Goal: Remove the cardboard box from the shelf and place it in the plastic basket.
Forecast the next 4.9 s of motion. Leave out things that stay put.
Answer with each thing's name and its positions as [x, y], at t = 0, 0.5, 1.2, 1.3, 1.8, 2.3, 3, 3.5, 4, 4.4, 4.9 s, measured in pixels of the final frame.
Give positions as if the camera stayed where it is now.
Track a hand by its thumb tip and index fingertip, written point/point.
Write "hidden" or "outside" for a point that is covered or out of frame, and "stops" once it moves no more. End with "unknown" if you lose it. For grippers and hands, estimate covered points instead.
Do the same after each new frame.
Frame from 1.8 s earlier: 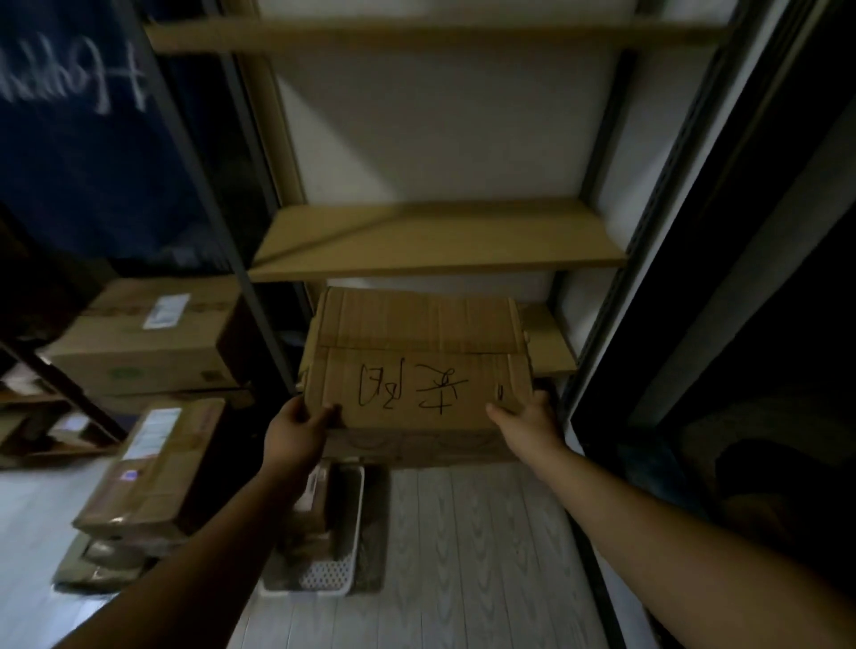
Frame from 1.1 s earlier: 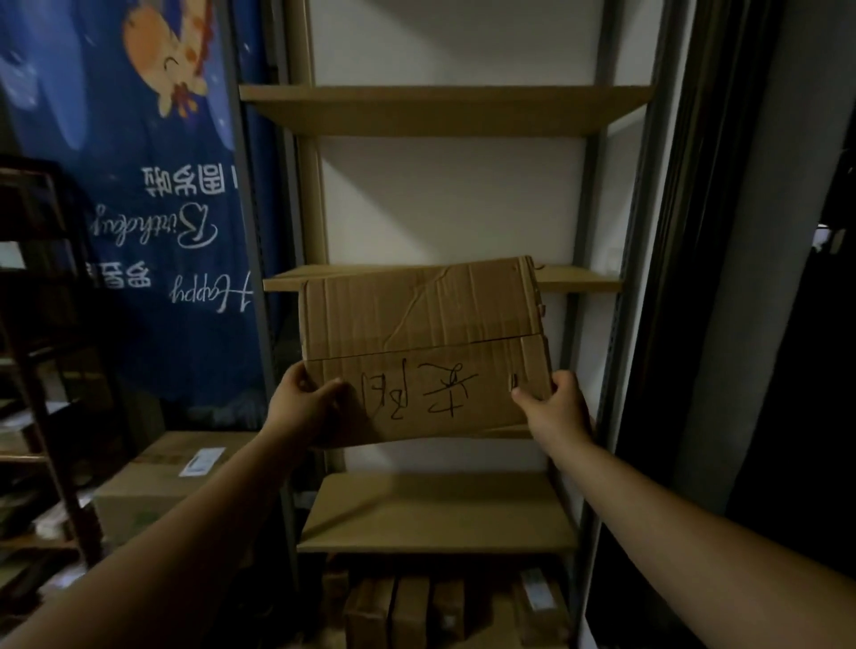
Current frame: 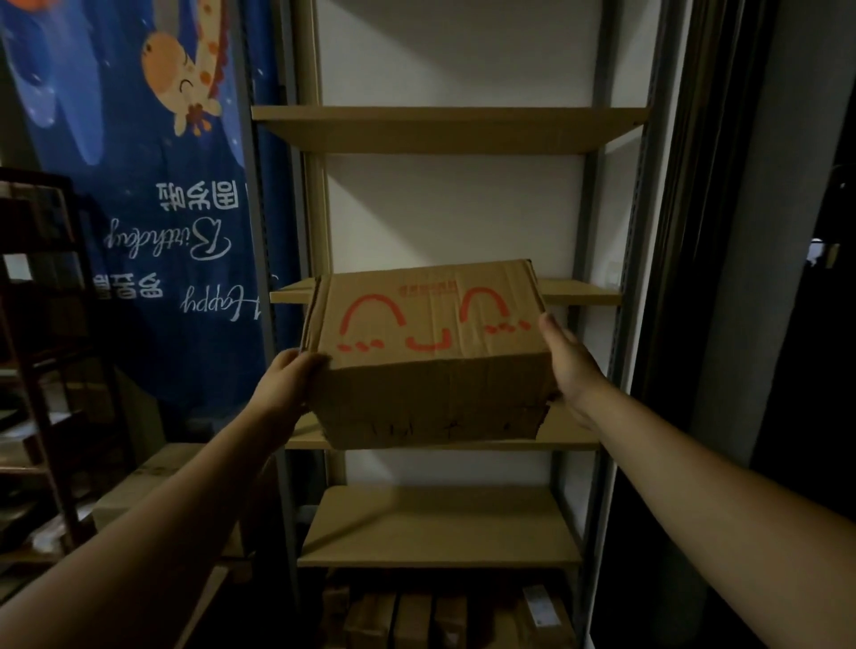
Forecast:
large cardboard box with red smiley print: [428, 355] [424, 367] [424, 350] [425, 348] [435, 332] [428, 313] [292, 389] [73, 411] [102, 397] [129, 383] [148, 419]
left hand: [326, 352]/[321, 346] [338, 374]/[322, 345] [328, 366]/[321, 346] [327, 369]/[321, 351] [325, 366]/[320, 336] [288, 345]/[291, 316] [126, 440]/[134, 408] outside outside [46, 401]/[45, 382] [93, 417]/[95, 406]
right hand: [529, 309]/[527, 329] [501, 346]/[531, 339] [516, 367]/[521, 348] [516, 375]/[517, 351] [516, 347]/[538, 320] [528, 329]/[544, 296] [382, 399]/[412, 371] [164, 426]/[243, 392] [175, 408]/[215, 385] [181, 390]/[217, 368] [179, 422]/[213, 408]

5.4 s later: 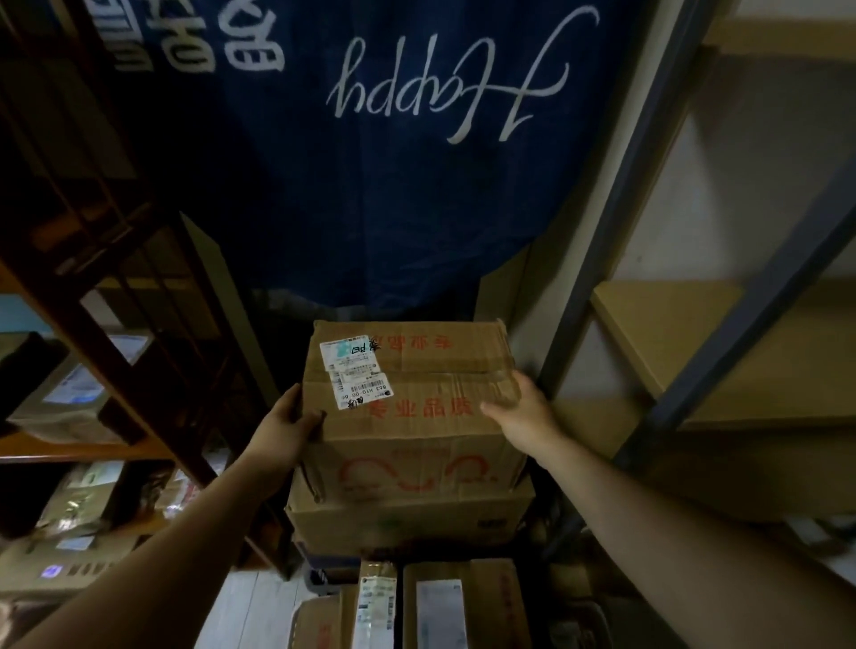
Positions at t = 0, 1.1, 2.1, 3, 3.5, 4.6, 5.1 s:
large cardboard box with red smiley print: [408, 408] outside stops
small cardboard box with blue-cornered label: [810, 535] [810, 535] [810, 535] [810, 535] [810, 535] [804, 558] outside
left hand: [319, 408]/[296, 382] [452, 381]/[420, 338] outside outside outside/[849, 540] [808, 557]/[790, 558] outside/[853, 592]
right hand: [476, 403]/[490, 373] [491, 395]/[501, 360] outside outside outside [821, 566]/[815, 554] outside

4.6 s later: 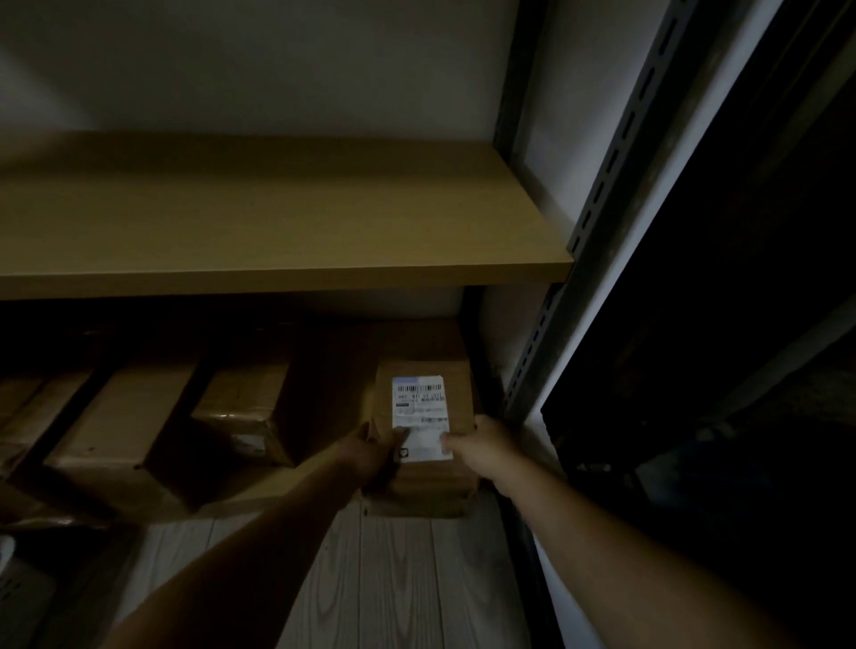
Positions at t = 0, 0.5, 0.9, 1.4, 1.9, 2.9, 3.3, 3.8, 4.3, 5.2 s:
small cardboard box with blue-cornered label: [420, 431] [356, 443] hidden hidden hidden hidden hidden hidden hidden hidden
left hand: [405, 423]/[395, 432] [312, 453]/[305, 457] unknown
right hand: [440, 440]/[450, 425] [380, 480]/[422, 422] unknown

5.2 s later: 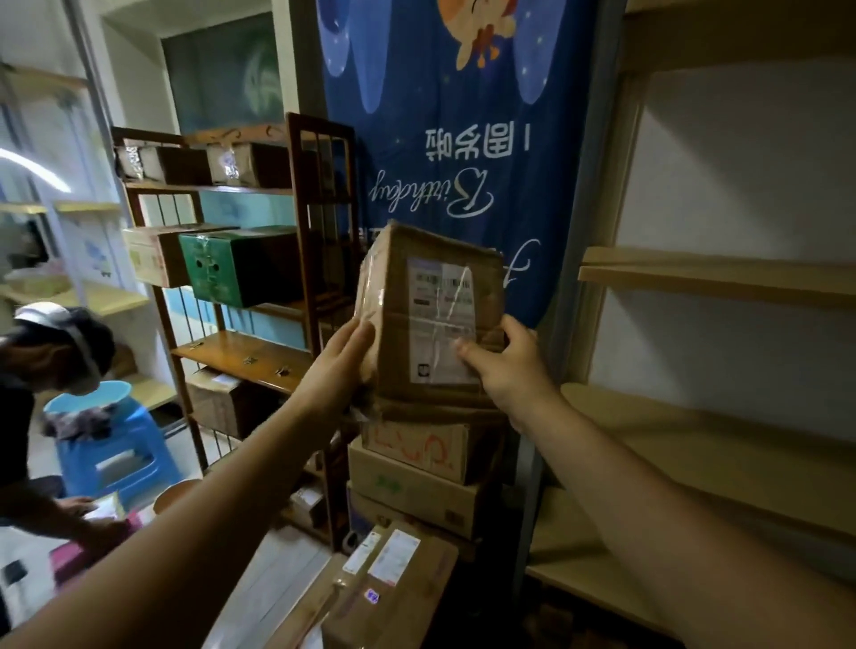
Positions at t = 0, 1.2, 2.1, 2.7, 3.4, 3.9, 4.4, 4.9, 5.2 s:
small cardboard box with blue-cornered label: [431, 325] [347, 415] [324, 540] [326, 568] [336, 576] [333, 578] [332, 577] [338, 584] [338, 584]
left hand: [381, 322]/[381, 314] [306, 406]/[317, 396] [299, 537]/[306, 524] [304, 559]/[309, 554] [313, 563]/[317, 555] [317, 568]/[315, 545] [317, 564]/[312, 542] [302, 528]/[303, 506] [305, 493]/[316, 469]
right hand: [448, 333]/[466, 322] [335, 413]/[360, 405] [315, 549]/[337, 528] [304, 586]/[323, 549] [308, 589]/[326, 558] [310, 586]/[329, 562] [312, 583]/[330, 560] [309, 538]/[334, 520] [323, 513]/[358, 505]

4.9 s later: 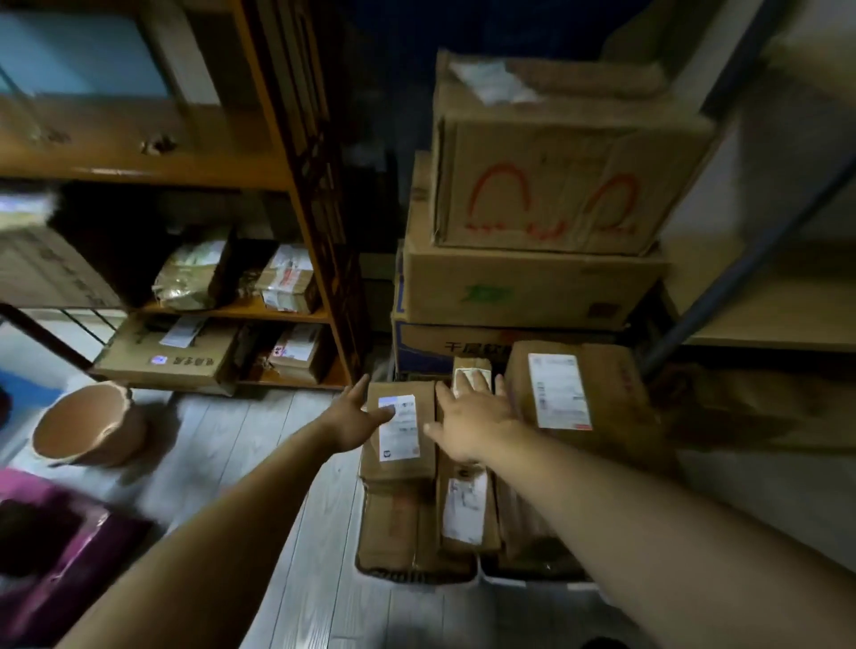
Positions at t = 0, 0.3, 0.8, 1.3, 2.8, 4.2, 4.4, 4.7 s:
small cardboard box with red-bordered sticker: hidden hidden [745, 395] [745, 395] [733, 389] [849, 441] outside outside
left hand: [393, 405]/[363, 370] [472, 358]/[433, 299] outside outside [830, 407]/[804, 376] outside outside outside
right hand: [424, 418]/[440, 373] [560, 387]/[589, 341] outside outside [839, 395]/[826, 389] outside outside outside

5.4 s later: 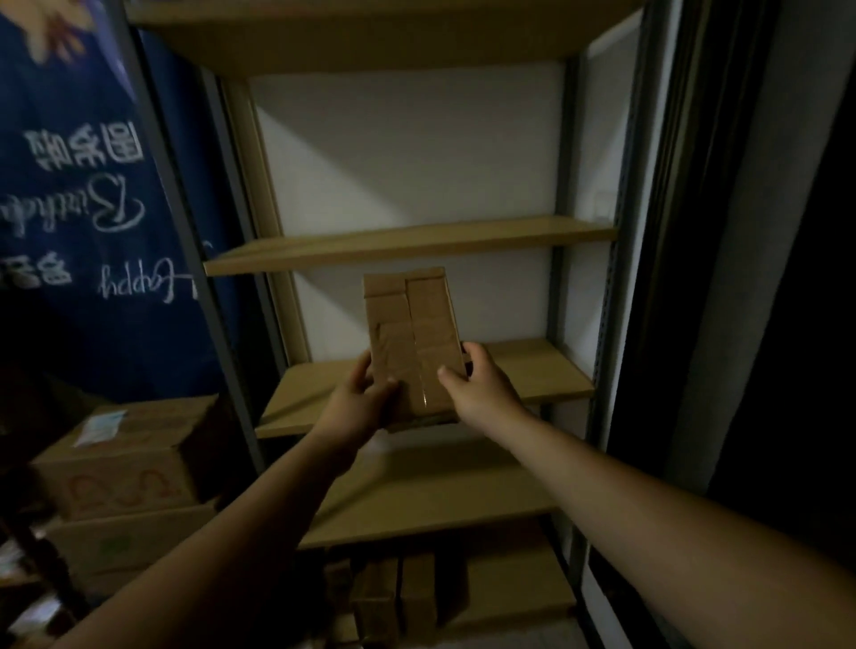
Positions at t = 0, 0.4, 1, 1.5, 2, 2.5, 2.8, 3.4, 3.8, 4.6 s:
small cardboard box with red-bordered sticker: [413, 345] [357, 250] [332, 201] [325, 216] [305, 207] [286, 214] [282, 358] outside [45, 534] [191, 540]
left hand: [397, 376]/[386, 343] [308, 271]/[323, 248] [311, 264]/[303, 254] [266, 245]/[279, 238] [224, 245]/[265, 231] [192, 271]/[242, 236] [212, 400]/[236, 384] outside outside [151, 558]/[167, 550]
right hand: [439, 361]/[450, 342] [377, 285]/[407, 246] [333, 230]/[385, 178] [380, 232]/[364, 213] [377, 237]/[354, 207] [380, 260]/[359, 219] [324, 384]/[322, 353] outside/[19, 530] [84, 544]/[81, 537] [208, 552]/[230, 532]

